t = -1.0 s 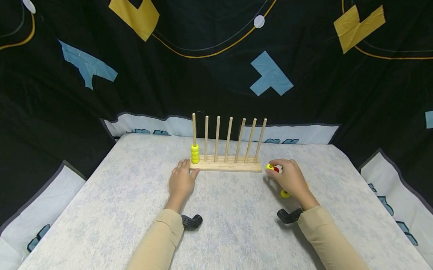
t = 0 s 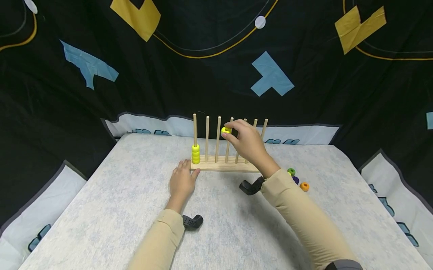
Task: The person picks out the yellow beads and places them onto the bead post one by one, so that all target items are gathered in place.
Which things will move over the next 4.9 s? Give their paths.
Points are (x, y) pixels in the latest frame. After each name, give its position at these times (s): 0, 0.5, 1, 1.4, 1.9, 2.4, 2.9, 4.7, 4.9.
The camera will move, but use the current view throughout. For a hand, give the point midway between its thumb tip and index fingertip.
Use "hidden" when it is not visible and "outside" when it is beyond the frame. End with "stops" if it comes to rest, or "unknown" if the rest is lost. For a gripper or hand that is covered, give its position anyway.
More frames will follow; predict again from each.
yellow bead: (225, 131) (204, 115) (196, 112) (195, 118) (195, 143) stops
yellow bead: (286, 194) (286, 194) (286, 194) (286, 194) hidden hidden hidden (268, 170) (257, 157)
right hand: (218, 131) (197, 115) (188, 112) (188, 117) (191, 114) (211, 117) (240, 132) (258, 170) (248, 156)

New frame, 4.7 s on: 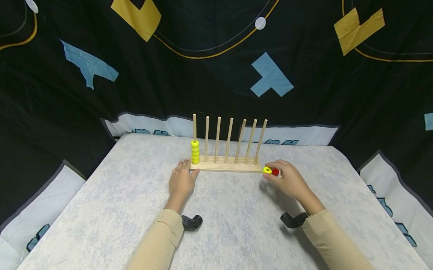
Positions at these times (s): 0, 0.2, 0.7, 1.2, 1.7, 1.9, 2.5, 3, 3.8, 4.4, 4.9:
yellow bead: (267, 170) (256, 157) (229, 129) (206, 115) (194, 112) (194, 112) (195, 117) (195, 138) stops
right hand: (258, 170) (248, 157) (223, 129) (200, 114) (187, 112) (187, 112) (190, 116) (194, 116) (243, 121) (282, 159) (281, 181)

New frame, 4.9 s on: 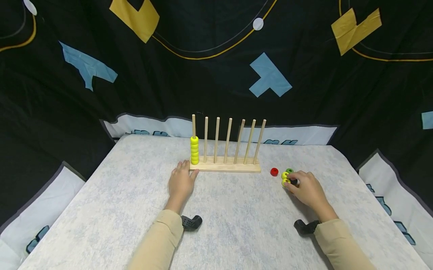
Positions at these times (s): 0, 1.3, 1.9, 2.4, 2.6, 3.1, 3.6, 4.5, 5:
yellow bead: (286, 182) (279, 179) (255, 156) (225, 131) (214, 121) (197, 113) (194, 114) (194, 134) (194, 134)
right hand: (280, 180) (272, 178) (247, 155) (217, 131) (207, 120) (191, 112) (188, 112) (193, 117) (214, 115)

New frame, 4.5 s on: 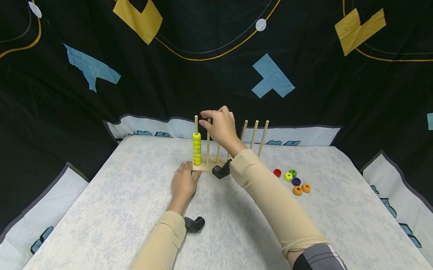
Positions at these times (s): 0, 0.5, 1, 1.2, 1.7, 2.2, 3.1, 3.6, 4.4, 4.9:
yellow bead: (288, 176) (288, 176) (288, 176) (288, 176) (288, 176) (288, 176) (282, 167) (257, 150) (215, 116) (197, 114)
right hand: (195, 118) (216, 116) (252, 135) (265, 145) (279, 165) (279, 172) (273, 166) (249, 150) (208, 116) (191, 114)

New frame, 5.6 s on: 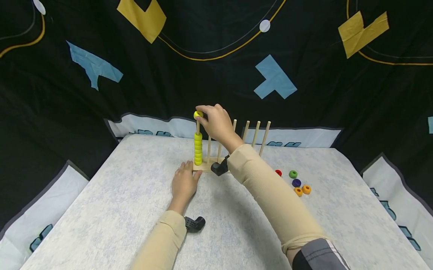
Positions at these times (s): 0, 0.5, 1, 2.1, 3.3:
yellow bead: (198, 115) (197, 117) (198, 118) (198, 130) (198, 130)
right hand: (191, 114) (191, 116) (192, 117) (201, 121) (236, 159)

